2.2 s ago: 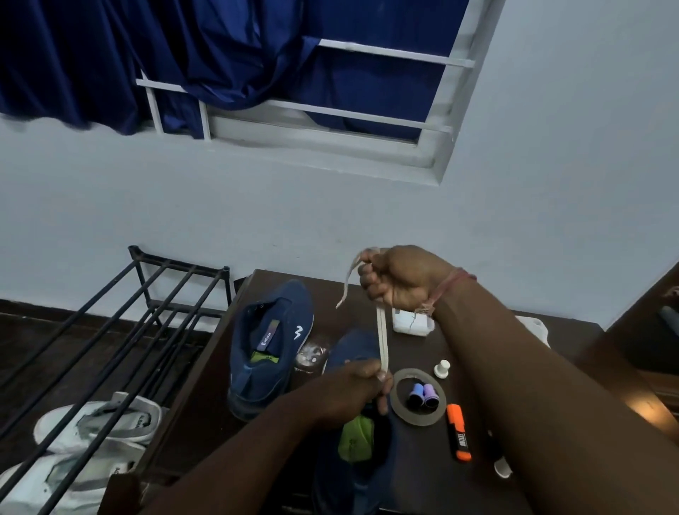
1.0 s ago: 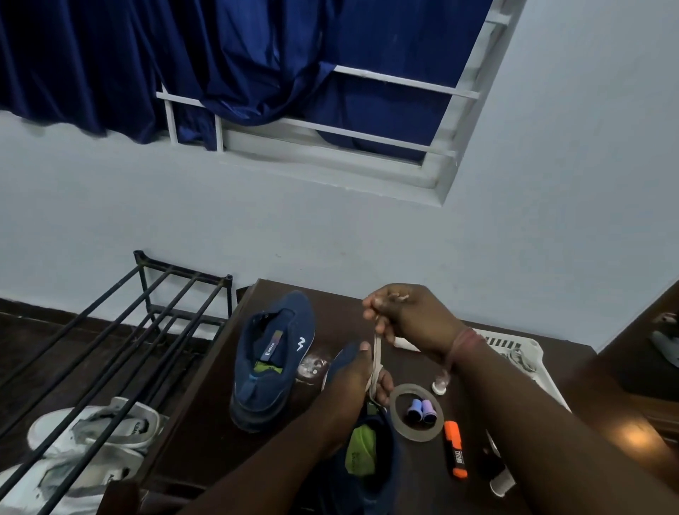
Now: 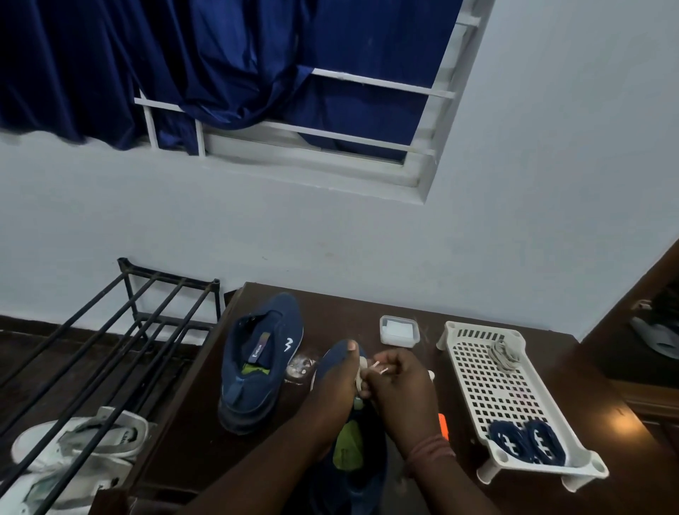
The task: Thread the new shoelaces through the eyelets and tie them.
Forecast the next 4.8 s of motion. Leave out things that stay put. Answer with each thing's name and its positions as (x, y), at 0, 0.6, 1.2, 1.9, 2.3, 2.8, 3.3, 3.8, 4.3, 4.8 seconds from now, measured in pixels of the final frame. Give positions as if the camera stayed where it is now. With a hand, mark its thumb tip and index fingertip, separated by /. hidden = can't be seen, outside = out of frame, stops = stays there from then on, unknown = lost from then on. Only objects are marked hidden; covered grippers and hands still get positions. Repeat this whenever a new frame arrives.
blue sneaker: (350, 437) (350, 437) (350, 437) (350, 437) (350, 437) (350, 437) (345, 441) (352, 444) (348, 431) (309, 399)
off-white shoelace: (365, 372) (367, 375) (364, 388) (362, 384) (359, 382) (363, 419) (351, 398) (356, 405) (282, 332) (282, 332)
left hand: (351, 341)/(381, 376) (369, 354)/(383, 381) (375, 346)/(391, 375) (367, 368)/(386, 394) (364, 403)/(378, 404) (370, 422)/(364, 428) (353, 438)/(336, 397) (348, 411)/(333, 388) (342, 412)/(332, 388) (231, 331)/(210, 322)
right hand: (369, 375)/(373, 363) (374, 366)/(386, 369) (369, 371)/(354, 379) (369, 377)/(356, 391) (363, 396)/(349, 390) (373, 421)/(358, 423) (360, 447)/(364, 439) (366, 425)/(378, 407) (367, 404)/(369, 393) (339, 380)/(334, 384)

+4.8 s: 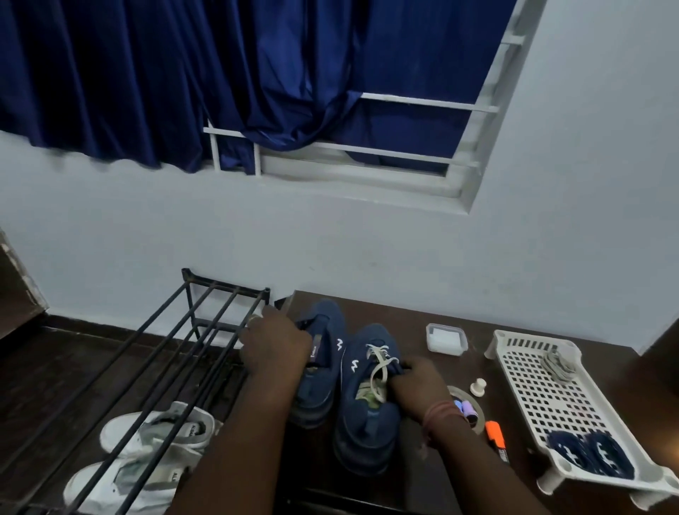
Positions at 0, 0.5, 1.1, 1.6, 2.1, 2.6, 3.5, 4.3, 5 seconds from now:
blue sneaker: (369, 398) (343, 359) (337, 347) stops
blue sneaker: (318, 361) (298, 305) (379, 316) (398, 407) (410, 437) stops
off-white shoelace: (559, 364) (559, 364) (559, 364) (559, 364) (559, 364) (556, 363) (479, 325) (407, 389) (377, 372)
left hand: (297, 334)/(277, 325) (275, 305)/(268, 310) (354, 317)/(345, 331) (400, 391)/(387, 389) (447, 347)/(445, 331) (535, 371)/(537, 360) (482, 319)/(485, 321) (402, 388)/(409, 391) (385, 356)/(373, 360)
right hand: (395, 383)/(391, 386) (365, 348)/(359, 346) (414, 306)/(400, 316) (420, 412)/(407, 392) (480, 353)/(472, 363) (563, 376)/(566, 370) (493, 343)/(494, 331) (420, 401)/(415, 388) (431, 340)/(421, 347)

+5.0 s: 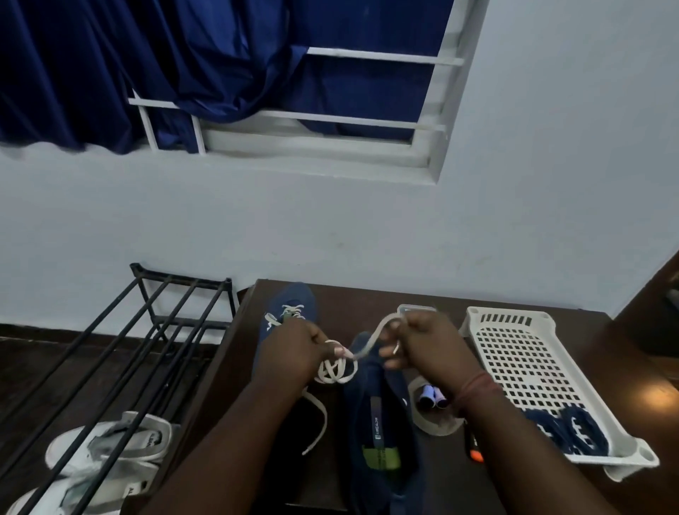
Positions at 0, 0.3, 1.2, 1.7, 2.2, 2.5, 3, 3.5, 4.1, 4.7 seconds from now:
blue sneaker: (379, 427) (379, 427) (378, 434) (376, 439) (377, 441) (374, 446) stops
off-white shoelace: (337, 366) (345, 373) (328, 409) (326, 433) (325, 434) (320, 431) (323, 431) (322, 432) (280, 433) (355, 388)
left hand: (344, 349)/(331, 354) (359, 360)/(355, 326) (349, 346)/(352, 358) (341, 373)/(337, 386) (349, 367)/(341, 375) (352, 367)/(346, 368) (337, 374)/(330, 377) (345, 373)/(338, 375) (354, 379)/(345, 379) (344, 391)/(345, 391)
right hand: (394, 327)/(382, 336) (397, 310)/(377, 321) (371, 382)/(372, 372) (381, 401)/(365, 384) (375, 408)/(356, 388) (374, 406)/(351, 392) (381, 408)/(355, 390) (379, 410)/(354, 391) (385, 391)/(372, 381) (363, 388)/(362, 382)

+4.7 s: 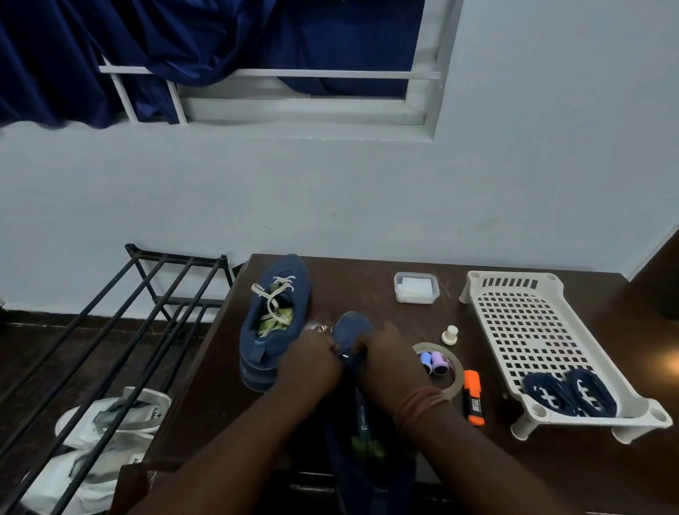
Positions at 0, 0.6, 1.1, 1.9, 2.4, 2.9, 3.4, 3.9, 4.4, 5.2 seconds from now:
off-white shoelace: (346, 356) (372, 330) (347, 355) (350, 358) (359, 327) (340, 345) (333, 345) (318, 333) (315, 331) (301, 321)
left hand: (335, 359)/(337, 359) (333, 363)/(326, 356) (327, 348)/(324, 340) (327, 355)/(321, 350) (337, 359)/(326, 358) (261, 200)/(267, 221) (320, 265)/(339, 262) (318, 279)/(334, 281) (255, 274)/(257, 252) (356, 328)/(363, 333)
right hand: (354, 355)/(353, 350) (451, 277)/(452, 290) (355, 341)/(357, 330) (353, 354)/(358, 340) (398, 268)/(400, 278) (417, 210)/(407, 204) (373, 265)/(358, 244) (377, 293)/(375, 288) (395, 321)/(406, 342) (377, 331)/(380, 327)

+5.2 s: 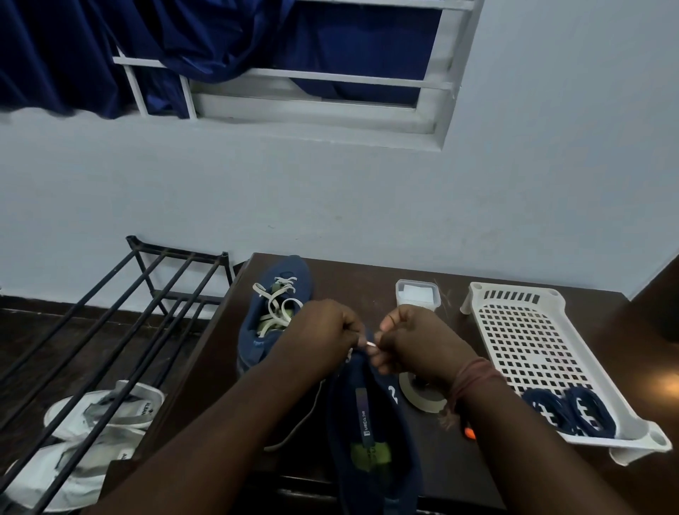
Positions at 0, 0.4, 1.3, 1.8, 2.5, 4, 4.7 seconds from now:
blue sneaker: (370, 425) (369, 421) (374, 417) (374, 417) (369, 409) hidden hidden
off-white shoelace: (302, 324) (298, 325) (304, 328) (306, 331) (339, 346) (361, 361) (405, 185)
left hand: (357, 334)/(364, 339) (348, 352)/(356, 363) (357, 350)/(356, 357) (366, 356)/(367, 348) (328, 346)/(323, 352) (297, 247)/(303, 272) outside
right hand: (378, 338)/(382, 334) (378, 357)/(385, 365) (390, 364)/(373, 357) (380, 366)/(378, 362) (392, 355)/(389, 352) (456, 235)/(447, 208) outside

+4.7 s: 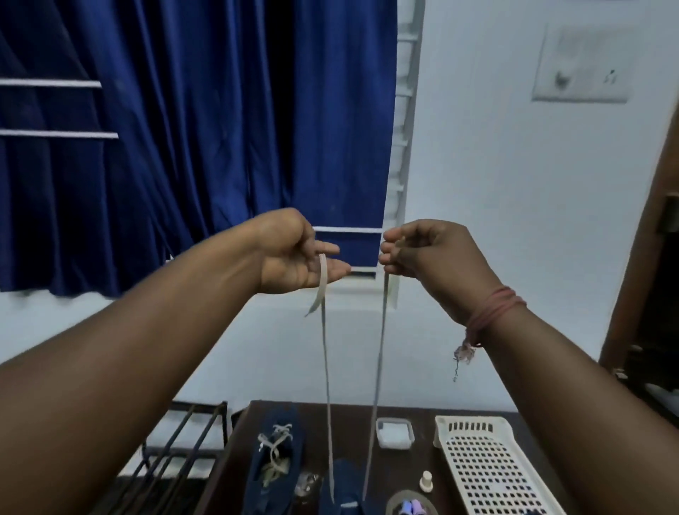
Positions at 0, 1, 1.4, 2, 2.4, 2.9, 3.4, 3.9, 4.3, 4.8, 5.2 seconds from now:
blue sneaker: (350, 494) (350, 494) (350, 494) (350, 494) (350, 494) (350, 494) (350, 494) (350, 494) (332, 498) (334, 492) (329, 498)
off-white shoelace: (355, 382) (364, 334) (356, 325) (370, 322) (356, 317) (355, 320) (342, 472) stops
left hand: (307, 261)/(333, 258) (338, 209)/(340, 213) (362, 187)/(355, 193) (354, 194)/(353, 195) (358, 183)/(356, 191) (358, 183)/(355, 190) (325, 343)/(325, 356) (302, 501)/(304, 508) (347, 504)/outside (316, 507)/(322, 509) (325, 503)/(332, 503)
right hand: (399, 255)/(388, 244) (416, 187)/(406, 180) (371, 193)/(370, 190) (400, 164)/(400, 155) (373, 181)/(377, 173) (370, 182)/(375, 175) (371, 343)/(357, 345) (358, 501)/outside (353, 512)/outside (349, 504)/outside (342, 502)/outside

